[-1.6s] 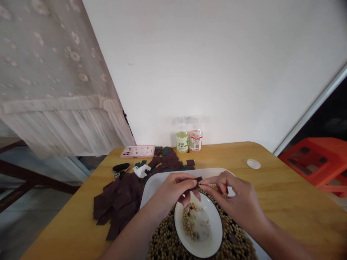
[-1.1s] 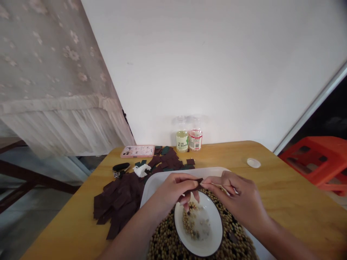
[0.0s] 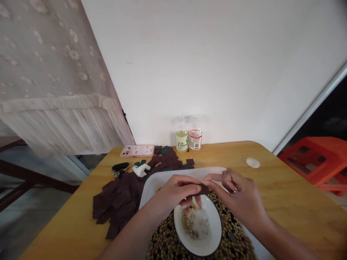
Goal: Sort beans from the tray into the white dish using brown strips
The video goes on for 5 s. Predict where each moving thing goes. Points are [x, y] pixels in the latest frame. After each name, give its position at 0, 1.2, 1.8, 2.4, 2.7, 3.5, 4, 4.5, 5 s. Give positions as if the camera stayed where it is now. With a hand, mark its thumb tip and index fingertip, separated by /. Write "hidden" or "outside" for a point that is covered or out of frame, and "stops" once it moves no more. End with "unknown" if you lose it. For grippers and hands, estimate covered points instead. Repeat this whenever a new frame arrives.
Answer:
long brown strip: [201, 189] [200, 184] [192, 180] [191, 178] [191, 177] [186, 172] [189, 175] [193, 175] [197, 177]
left hand: [203, 188]/[211, 189] [200, 182]/[207, 184] [197, 177]/[195, 178] [197, 180]/[193, 177] [199, 181]/[198, 178] [191, 171]/[187, 168] [199, 179]/[193, 177] [197, 177]/[192, 173] [202, 180]/[197, 181]
right hand: [210, 180]/[234, 193] [211, 181]/[236, 198] [216, 176]/[240, 191] [209, 178]/[230, 187] [209, 179]/[230, 189] [203, 184]/[224, 190] [205, 183]/[226, 192] [205, 184]/[224, 196] [204, 184]/[218, 190]

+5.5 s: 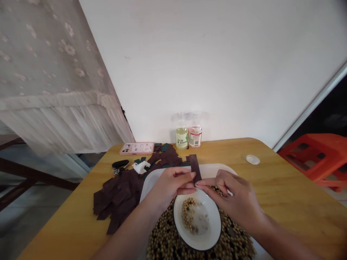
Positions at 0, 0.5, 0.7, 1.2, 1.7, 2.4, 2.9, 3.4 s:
long brown strip: [195, 170] [195, 169] [195, 169] [195, 168] [194, 169] [203, 180] [203, 183] [180, 159]
left hand: [199, 174]/[195, 176] [201, 175]/[195, 178] [201, 175]/[196, 178] [199, 173]/[193, 177] [199, 173]/[193, 176] [206, 185]/[201, 187] [206, 185]/[205, 185] [183, 161]/[178, 160]
right hand: [206, 182]/[228, 194] [206, 181]/[228, 198] [205, 182]/[228, 199] [207, 182]/[229, 202] [208, 182]/[230, 200] [210, 178]/[235, 197] [213, 174]/[239, 191] [205, 176]/[225, 180]

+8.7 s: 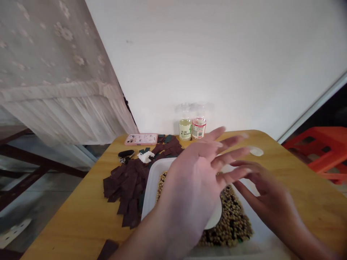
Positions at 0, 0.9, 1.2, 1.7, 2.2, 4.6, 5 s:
left hand: [216, 140]/[232, 128] [192, 151]/[206, 148] [190, 150]/[205, 147] [185, 149]/[201, 148] [191, 149]/[198, 143] [168, 145]/[168, 141] unknown

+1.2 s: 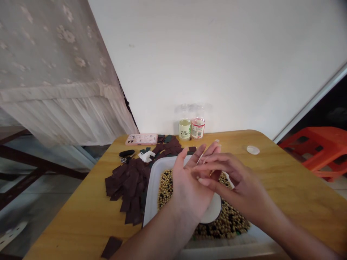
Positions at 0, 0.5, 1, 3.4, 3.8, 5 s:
left hand: [190, 148]/[204, 145] [186, 147]/[201, 146] [192, 147]/[199, 141] [168, 144]/[168, 141] unknown
right hand: [203, 180]/[202, 165] [197, 173]/[202, 163] [219, 153]/[222, 156] [214, 167]/[222, 168] [213, 167]/[222, 169] [220, 168]/[222, 170]

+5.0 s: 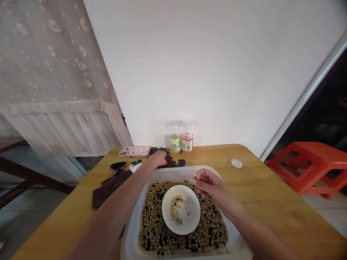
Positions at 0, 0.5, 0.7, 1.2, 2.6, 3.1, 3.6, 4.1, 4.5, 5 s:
brown strip with green back: hidden [165, 152] [164, 149] [173, 177] [186, 190] [186, 197] [187, 194] stops
left hand: [169, 159]/[169, 156] [167, 151]/[167, 148] [166, 150]/[165, 144] [173, 172]/[178, 166] [186, 192]/[189, 193] [187, 196]/[190, 199] stops
right hand: [195, 179]/[200, 182] [194, 179]/[201, 182] [194, 180]/[201, 181] [192, 179]/[201, 181] [190, 189]/[194, 187] [190, 189]/[194, 184] [191, 189]/[194, 178] [194, 188]/[212, 194] [195, 190]/[212, 200] [196, 190]/[212, 201]

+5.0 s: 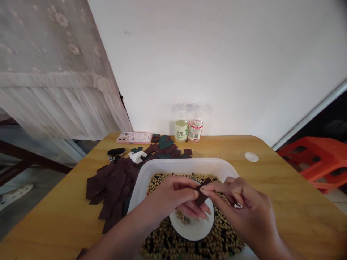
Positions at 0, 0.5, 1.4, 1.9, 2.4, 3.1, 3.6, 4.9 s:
brown strip with green back: [203, 191] [204, 191] [202, 190] [201, 186] [203, 186] [201, 183] [200, 183] [197, 187]
left hand: [202, 195]/[207, 198] [203, 194]/[207, 197] [201, 194]/[207, 196] [198, 190]/[203, 191] [201, 189]/[204, 190] [199, 185]/[202, 187] [198, 185]/[200, 187] [192, 189]/[193, 190]
right hand: [212, 189]/[236, 207] [211, 189]/[230, 206] [215, 185]/[242, 204] [213, 187]/[230, 204] [213, 187]/[229, 206] [215, 185]/[232, 205] [215, 184]/[226, 198] [214, 185]/[222, 199]

